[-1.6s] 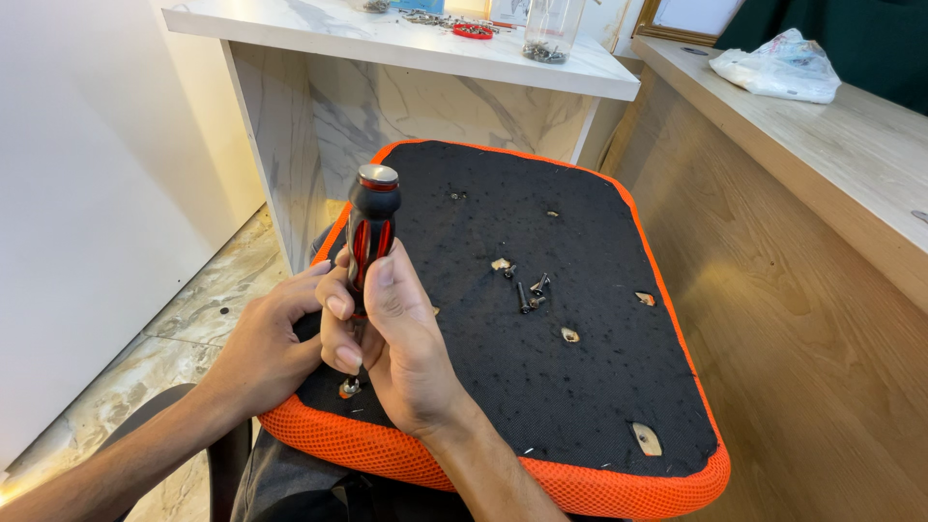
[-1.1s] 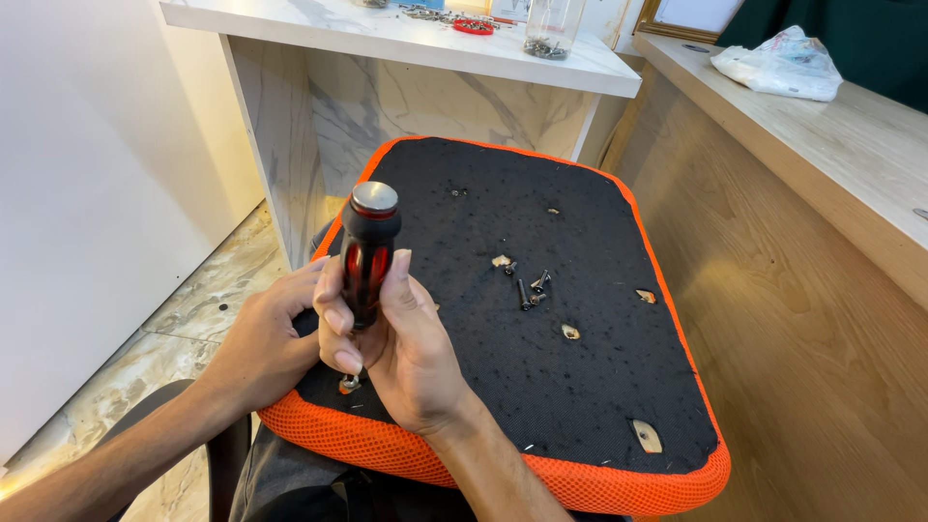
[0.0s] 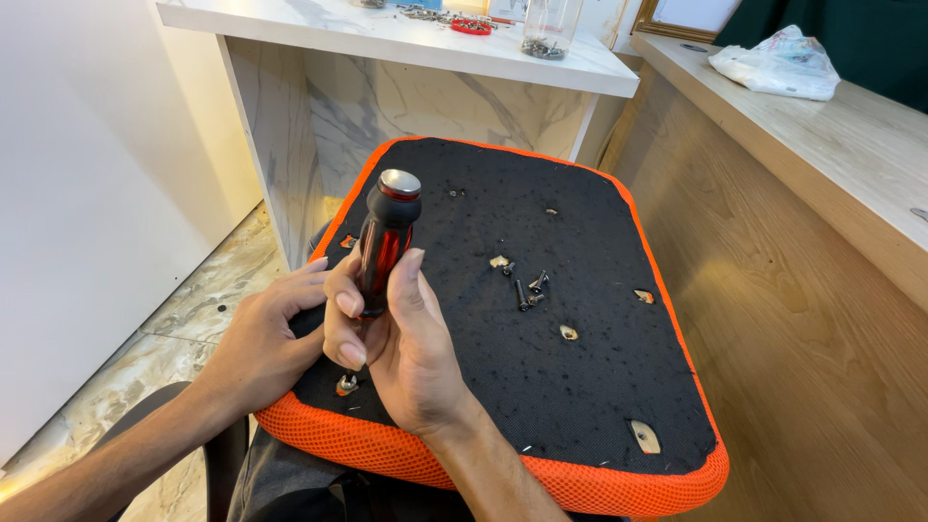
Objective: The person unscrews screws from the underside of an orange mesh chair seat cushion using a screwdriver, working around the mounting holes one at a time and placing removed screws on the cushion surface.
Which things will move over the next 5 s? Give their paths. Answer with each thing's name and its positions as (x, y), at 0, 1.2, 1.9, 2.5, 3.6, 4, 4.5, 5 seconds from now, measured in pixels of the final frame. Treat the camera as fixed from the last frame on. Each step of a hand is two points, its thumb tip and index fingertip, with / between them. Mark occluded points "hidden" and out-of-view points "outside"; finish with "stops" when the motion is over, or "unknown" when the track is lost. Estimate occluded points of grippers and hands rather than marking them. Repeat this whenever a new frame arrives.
red and black screwdriver: (380, 265) (397, 258) (376, 256) (390, 257) (387, 256) (389, 255) (388, 256) (398, 247)
right hand: (426, 256)/(356, 283) (443, 229)/(357, 271) (412, 250)/(345, 264) (434, 255)/(361, 263) (426, 254)/(357, 267) (425, 251)/(358, 270) (431, 234)/(345, 260) (437, 246)/(371, 247)

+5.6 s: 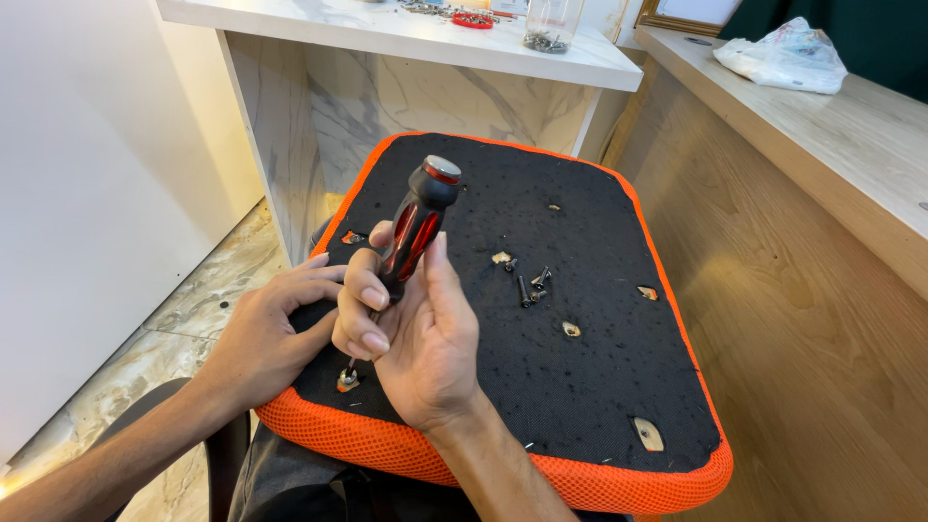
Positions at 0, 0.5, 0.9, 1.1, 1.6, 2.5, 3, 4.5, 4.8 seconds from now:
red and black screwdriver: (407, 249) (410, 245) (426, 259) (449, 256) (442, 253) (351, 246) (400, 237) stops
left hand: (350, 322)/(354, 294) (350, 318)/(354, 295) (350, 314)/(357, 297) (349, 313)/(360, 298) (349, 311)/(358, 297) (352, 324)/(344, 317) (353, 316)/(357, 297) stops
right hand: (447, 240)/(375, 246) (424, 248)/(383, 244) (469, 238)/(407, 245) (503, 237)/(435, 232) (490, 246)/(420, 225) (354, 267)/(308, 234) (404, 250)/(361, 219) (426, 250)/(388, 226) (424, 247)/(385, 219)

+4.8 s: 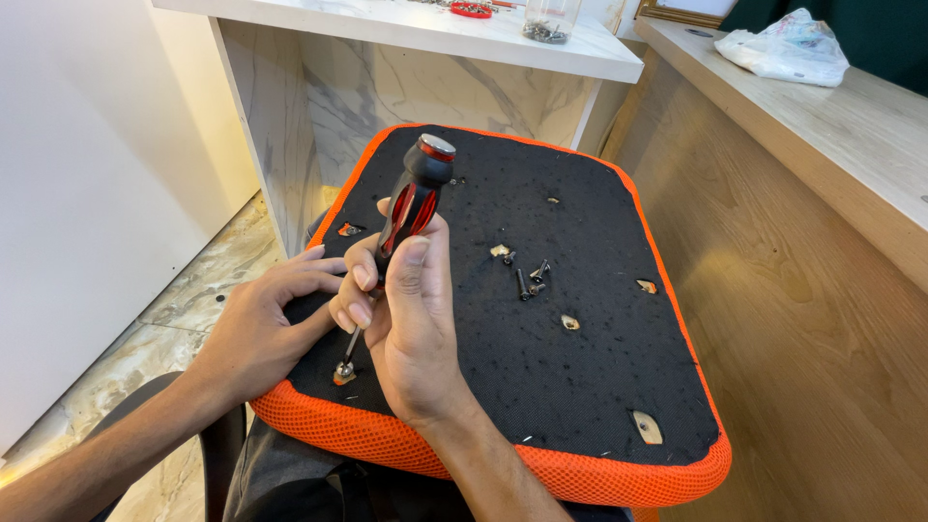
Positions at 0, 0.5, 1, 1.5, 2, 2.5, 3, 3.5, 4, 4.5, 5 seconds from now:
red and black screwdriver: (403, 229) (364, 253) (395, 236) (382, 248) (407, 254) (415, 237) (396, 241) (398, 235) (394, 237) (394, 238) (381, 237)
right hand: (422, 240)/(381, 212) (377, 268)/(324, 247) (415, 246)/(367, 256) (422, 230)/(341, 263) (459, 234)/(367, 256) (448, 238)/(379, 223) (420, 248)/(355, 225) (423, 246)/(360, 225) (421, 247)/(359, 222) (423, 244)/(358, 226) (413, 241)/(336, 250)

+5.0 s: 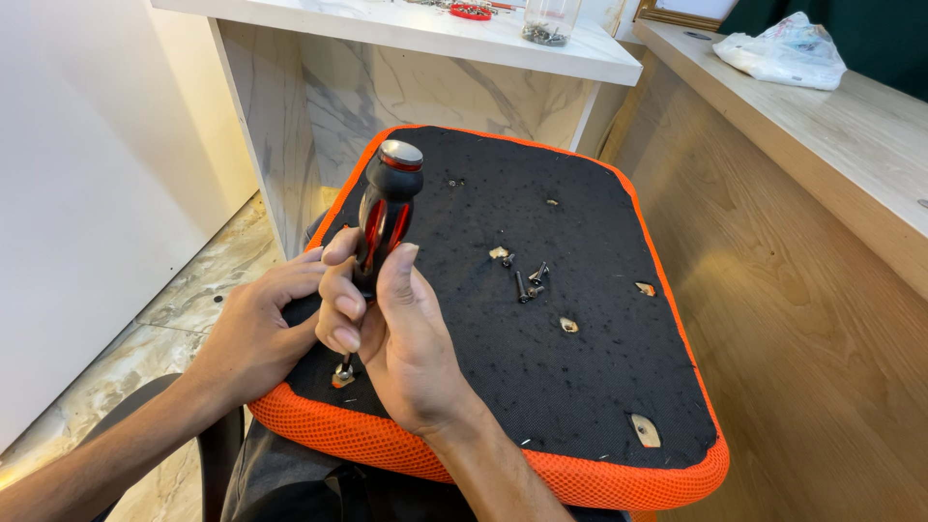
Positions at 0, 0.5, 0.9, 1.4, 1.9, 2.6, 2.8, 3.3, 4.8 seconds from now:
red and black screwdriver: (380, 239) (390, 250) (388, 247) (392, 251) (400, 259) (399, 245) (407, 244) stops
right hand: (413, 243)/(335, 252) (432, 226)/(346, 258) (425, 228)/(344, 259) (428, 228)/(350, 268) (453, 237)/(366, 259) (432, 234)/(354, 260) (444, 241)/(373, 254) (421, 242)/(365, 264) (440, 243)/(369, 248)

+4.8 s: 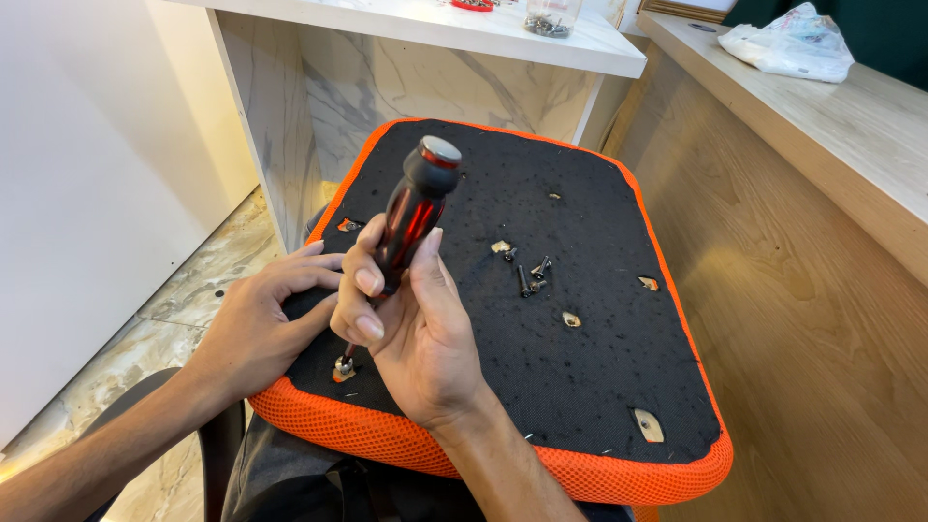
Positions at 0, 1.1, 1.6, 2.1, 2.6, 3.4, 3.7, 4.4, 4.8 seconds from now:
red and black screwdriver: (406, 235) (402, 225) (411, 227) (414, 229) (416, 226) (392, 228) (415, 225) (407, 230) (383, 239)
right hand: (440, 234)/(368, 239) (431, 236)/(370, 236) (441, 227)/(367, 243) (438, 236)/(380, 220) (427, 238)/(386, 199) (406, 247)/(353, 212) (437, 233)/(383, 197) (418, 244)/(370, 204) (391, 261)/(338, 213)

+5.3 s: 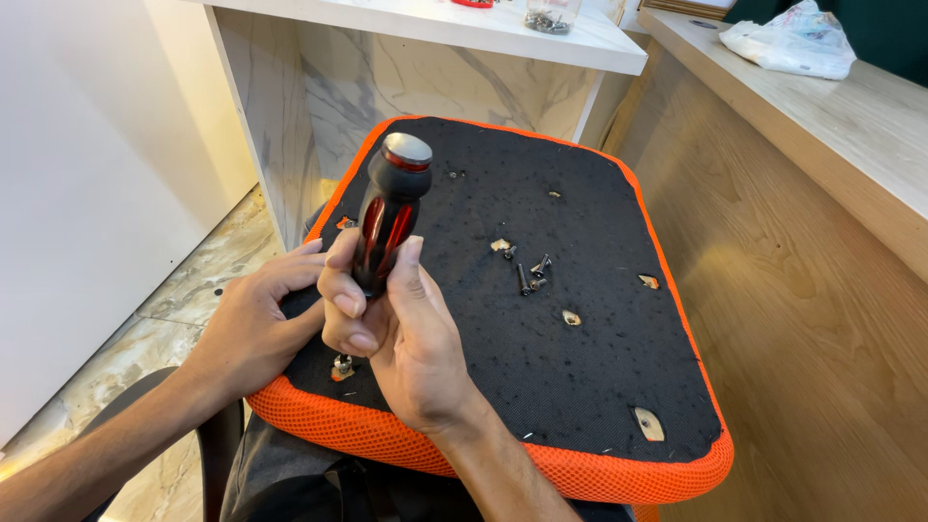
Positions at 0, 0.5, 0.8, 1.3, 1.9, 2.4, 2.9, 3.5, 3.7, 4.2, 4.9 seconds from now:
red and black screwdriver: (381, 239) (389, 231) (398, 239) (407, 232) (407, 227) (408, 227) (410, 229) (413, 239) (405, 228) (407, 229) (359, 254)
right hand: (418, 230)/(334, 262) (420, 228)/(345, 251) (436, 231)/(369, 268) (441, 237)/(376, 251) (431, 239)/(385, 246) (427, 241)/(382, 233) (440, 232)/(366, 238) (443, 227)/(371, 235) (436, 239)/(370, 241) (437, 232)/(363, 230) (400, 244)/(320, 266)

